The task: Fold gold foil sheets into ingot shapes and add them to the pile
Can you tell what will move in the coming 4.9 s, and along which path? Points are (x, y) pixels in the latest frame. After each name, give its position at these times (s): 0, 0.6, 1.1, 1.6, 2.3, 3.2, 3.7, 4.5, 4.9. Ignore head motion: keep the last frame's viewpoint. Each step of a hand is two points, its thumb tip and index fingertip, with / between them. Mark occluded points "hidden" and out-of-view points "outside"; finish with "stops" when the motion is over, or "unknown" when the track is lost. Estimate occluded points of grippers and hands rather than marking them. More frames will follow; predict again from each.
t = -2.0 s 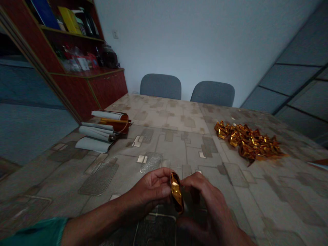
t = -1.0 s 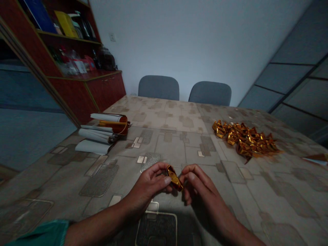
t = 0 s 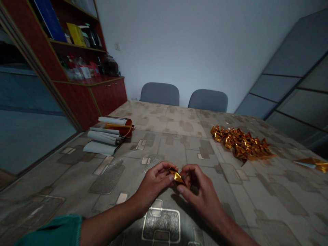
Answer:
folded gold foil ingot: (177, 178) (178, 187) (181, 187) (181, 191) (177, 177) (174, 172) (173, 171) (178, 183) (177, 183)
left hand: (178, 176)/(175, 169) (179, 181)/(183, 175) (175, 176)/(181, 181) (179, 184)/(179, 185) (173, 175)/(177, 163) (176, 180)/(174, 171) (179, 178)/(172, 173) (177, 181)/(176, 165) (175, 183)/(173, 183)
right hand: (178, 182)/(181, 177) (184, 181)/(184, 182) (186, 183)/(184, 180) (185, 183)/(183, 181) (180, 195)/(179, 178) (182, 186)/(182, 189) (185, 180)/(186, 188) (193, 170)/(193, 175) (181, 185)/(180, 176)

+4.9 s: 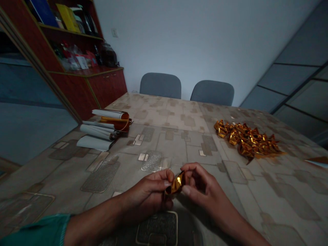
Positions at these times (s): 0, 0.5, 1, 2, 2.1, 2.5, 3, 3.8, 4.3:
folded gold foil ingot: (176, 184) (180, 180) (175, 170) (177, 176) (177, 176) (177, 175) (180, 179) (182, 183) (179, 181)
left hand: (173, 185)/(171, 184) (174, 174)/(172, 180) (173, 170)/(174, 170) (177, 178)/(179, 187) (177, 178)/(179, 186) (175, 176)/(179, 178) (177, 177)/(180, 183) (176, 179)/(174, 178) (173, 179)/(173, 174)
right hand: (180, 187)/(179, 176) (176, 188)/(182, 178) (184, 179)/(178, 172) (182, 181)/(187, 189) (181, 182)/(188, 190) (181, 181)/(188, 190) (178, 186)/(184, 190) (179, 186)/(179, 189) (180, 190)/(177, 183)

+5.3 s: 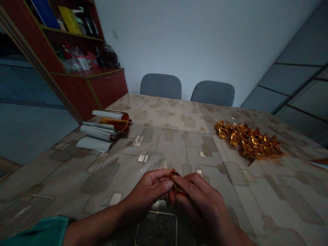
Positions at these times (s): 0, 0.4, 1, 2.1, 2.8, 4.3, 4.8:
folded gold foil ingot: (175, 181) (176, 178) (174, 179) (175, 176) (175, 174) (237, 139) hidden
left hand: (175, 182)/(180, 181) (172, 178)/(175, 173) (174, 180)/(179, 175) (175, 179)/(175, 171) (174, 175)/(172, 165) (167, 175)/(172, 165) (165, 171)/(170, 166)
right hand: (178, 195)/(168, 178) (183, 193)/(174, 180) (179, 195)/(169, 185) (182, 184)/(177, 184) (182, 180)/(180, 181) (228, 143)/(229, 144) (226, 144)/(225, 145)

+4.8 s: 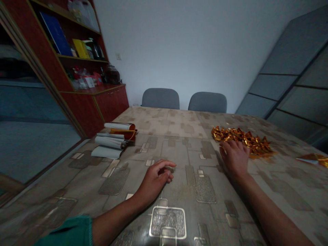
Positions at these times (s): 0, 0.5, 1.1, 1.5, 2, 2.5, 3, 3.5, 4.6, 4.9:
gold foil sheet with white back: (119, 126) (119, 126) (119, 126) (119, 126) (119, 126) (120, 126) (122, 127) (127, 129) (175, 177) (184, 169)
left hand: (171, 171)/(175, 168) (170, 172)/(174, 169) (170, 172)/(174, 170) (159, 158)/(165, 159) (106, 134)/(114, 136) (131, 135)/(131, 140) (126, 135)/(127, 138) (126, 129)/(123, 130) (196, 210)/(189, 204) (175, 178)/(180, 169)
right hand: (222, 147)/(221, 147) (224, 146)/(229, 145) (226, 144)/(225, 145) (218, 148)/(216, 149) (207, 155)/(205, 155) (203, 156)/(200, 158) (203, 156)/(200, 158) (203, 156)/(199, 159) (183, 170)/(181, 166) (192, 158)/(191, 160)

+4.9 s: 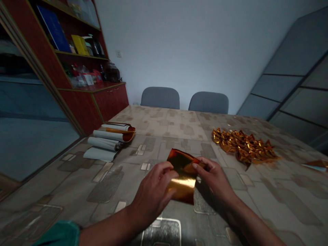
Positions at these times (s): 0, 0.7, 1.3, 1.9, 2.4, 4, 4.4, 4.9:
gold foil sheet with white back: (181, 176) (180, 190) (174, 179) (175, 179) (176, 179) stops
left hand: (172, 185)/(177, 176) (164, 186)/(169, 190) (159, 189)/(159, 193) (159, 185)/(163, 166) (160, 183)/(165, 172) (167, 190)/(179, 188) (165, 190)/(179, 189) (161, 191)/(179, 189)
right hand: (192, 163)/(190, 165) (194, 182)/(182, 175) (194, 194)/(193, 199) (190, 179)/(196, 190) (189, 177)/(196, 184) (190, 175)/(195, 181) stops

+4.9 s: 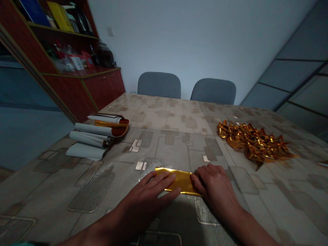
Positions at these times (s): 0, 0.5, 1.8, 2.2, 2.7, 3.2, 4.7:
left hand: (159, 194)/(179, 192) (163, 195)/(180, 192) (154, 203)/(179, 200) (148, 201)/(173, 199) (138, 201)/(160, 199) (153, 202)/(173, 200) (156, 194)/(162, 194)
right hand: (194, 174)/(197, 181) (195, 171)/(199, 180) (194, 205)/(184, 206) (197, 205)/(185, 206) (197, 206)/(187, 208) (189, 208)/(176, 199) (207, 198)/(207, 210)

